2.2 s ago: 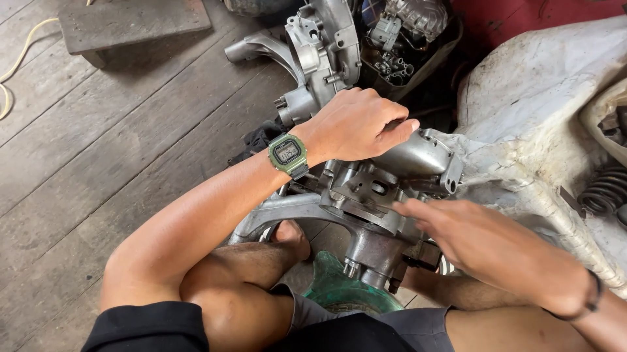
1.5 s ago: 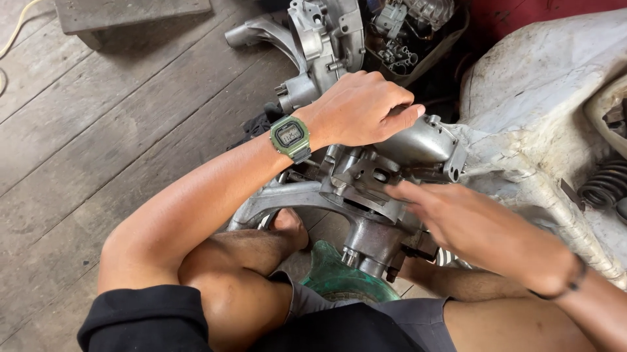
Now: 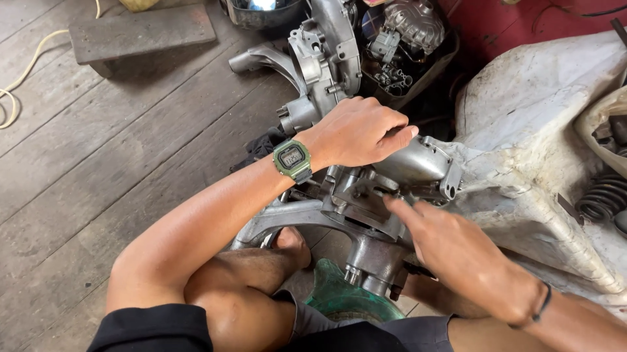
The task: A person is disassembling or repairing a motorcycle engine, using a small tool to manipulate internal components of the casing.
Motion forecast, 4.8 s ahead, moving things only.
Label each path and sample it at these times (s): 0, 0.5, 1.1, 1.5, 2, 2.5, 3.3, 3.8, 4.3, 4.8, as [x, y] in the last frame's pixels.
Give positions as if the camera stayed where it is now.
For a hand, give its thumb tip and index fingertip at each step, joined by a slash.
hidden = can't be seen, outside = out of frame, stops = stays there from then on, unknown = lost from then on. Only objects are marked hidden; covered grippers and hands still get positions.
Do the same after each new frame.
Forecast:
small blue-handled brush: [392, 197] [386, 198] [433, 196] [434, 189] [444, 176] [416, 161] [417, 159] [414, 182] stops
left hand: [411, 126]/[375, 143] [410, 125]/[374, 141] [410, 121]/[370, 140] [409, 121]/[369, 139] [379, 105]/[348, 131] [358, 91]/[341, 119] [355, 90]/[368, 71] [404, 98]/[403, 104] [449, 123]/[414, 140] [443, 124]/[412, 140]
right hand: [427, 231]/[391, 194] [436, 224]/[395, 199] [465, 213]/[427, 195] [480, 206]/[430, 192] [475, 188]/[453, 172] [443, 177]/[425, 155] [440, 179]/[426, 155] [455, 203]/[406, 173] [458, 203]/[409, 180] [462, 200]/[409, 182]

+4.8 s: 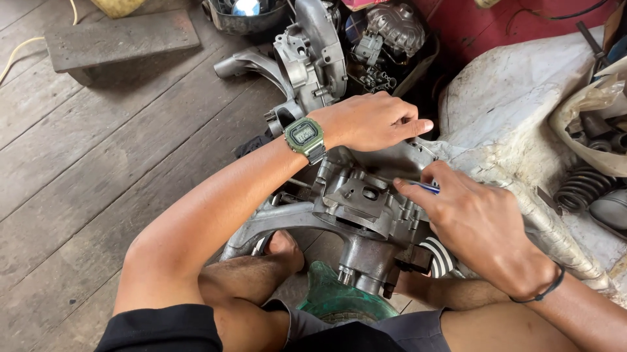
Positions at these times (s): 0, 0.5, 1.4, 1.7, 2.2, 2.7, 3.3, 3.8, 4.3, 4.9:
small blue-handled brush: [409, 183] [407, 186] [401, 193] [395, 194] [395, 189] [393, 187] [402, 195] [392, 188] [397, 196] [413, 217]
left hand: [431, 126]/[402, 143] [428, 122]/[393, 140] [426, 123]/[384, 138] [426, 123]/[387, 144] [426, 121]/[386, 143] [424, 119]/[383, 137] [429, 116]/[385, 140] [428, 118]/[385, 142] [426, 119]/[381, 138] [425, 122]/[380, 138]
right hand: [452, 199]/[401, 183] [449, 197]/[401, 185] [454, 220]/[406, 191] [405, 214]/[398, 206] [415, 208]/[396, 196] [423, 211]/[394, 189] [420, 208]/[395, 194] [415, 208]/[396, 192] [419, 212]/[403, 198] [422, 231]/[415, 218]

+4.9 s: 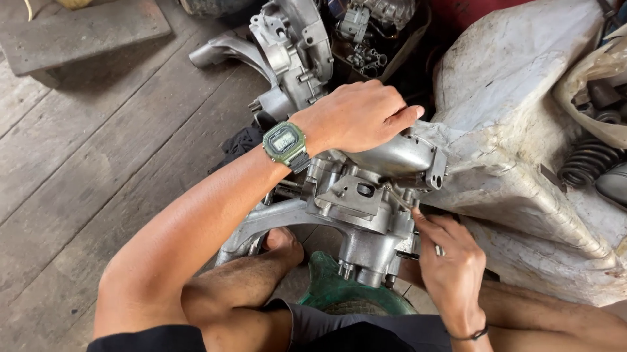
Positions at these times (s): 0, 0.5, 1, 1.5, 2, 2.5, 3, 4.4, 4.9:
small blue-handled brush: [411, 210] [405, 214] [404, 215] [410, 239] [406, 237] [409, 240] [420, 221] [373, 253] [357, 242]
left hand: [422, 110]/[372, 131] [423, 109]/[374, 133] [421, 108]/[377, 140] [422, 110]/[371, 133] [419, 109]/[373, 137] [418, 112]/[370, 130] [414, 113]/[375, 133] [415, 113]/[395, 125] unknown
right hand: [422, 225]/[413, 212] [410, 235]/[407, 219] [411, 234]/[405, 218] [412, 258]/[412, 246] [406, 252]/[406, 242] [410, 257]/[411, 244] [422, 242]/[419, 229] [393, 272]/[376, 250] [369, 254]/[361, 248]

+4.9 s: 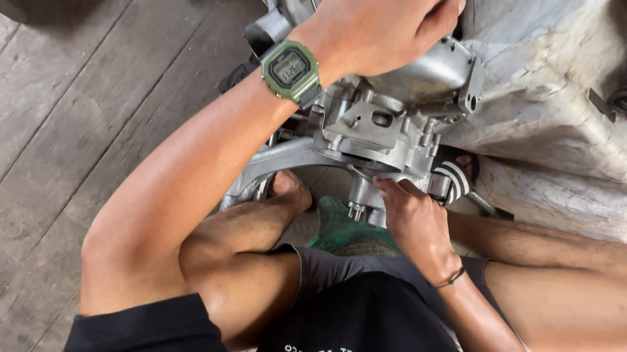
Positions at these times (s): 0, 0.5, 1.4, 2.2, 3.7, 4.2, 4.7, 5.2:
small blue-handled brush: [370, 179] [355, 175] [319, 168] [292, 170] [278, 178] [314, 171] [332, 170] [352, 173]
right hand: [384, 191]/[375, 185] [366, 196]/[359, 180] [327, 194]/[317, 172] [296, 186]/[289, 173] [290, 193]/[279, 184] [326, 198]/[322, 174] [358, 192]/[342, 172] [369, 193]/[357, 174]

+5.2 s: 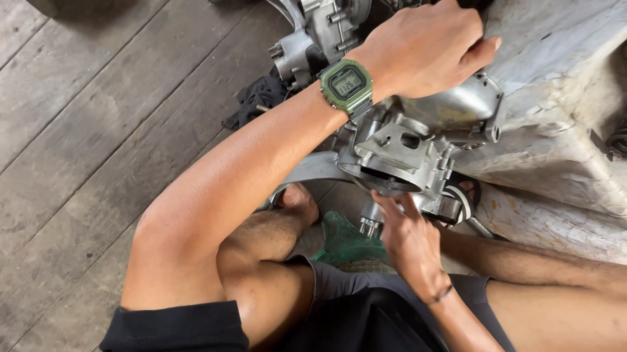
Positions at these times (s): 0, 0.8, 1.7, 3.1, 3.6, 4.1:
small blue-handled brush: [370, 192] [437, 160] [427, 150] [425, 148] [426, 141] [428, 137]
left hand: [498, 41]/[446, 60] [498, 40]/[439, 70] stops
right hand: [387, 212]/[375, 193] [458, 184]/[443, 161] [468, 172]/[437, 151] [466, 180]/[430, 151] [462, 176]/[433, 146] [465, 174]/[435, 149]

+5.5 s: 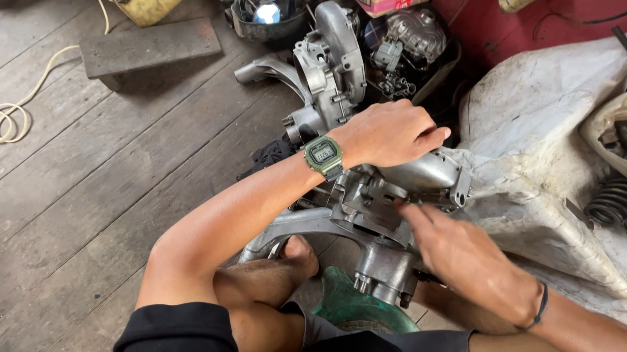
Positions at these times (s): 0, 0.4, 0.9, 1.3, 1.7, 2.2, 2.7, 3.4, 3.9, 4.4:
small blue-handled brush: [396, 202] [398, 209] [404, 218] [408, 214] [404, 207] [400, 218] [404, 217] [404, 215] [400, 228] [402, 227]
right hand: [436, 229]/[403, 205] [436, 239]/[405, 211] [445, 241]/[409, 219] [439, 246]/[410, 214] [432, 245]/[406, 217] [429, 254]/[405, 216] [427, 255]/[409, 222] [437, 253]/[411, 221] [432, 272]/[403, 229] [437, 269]/[396, 224]

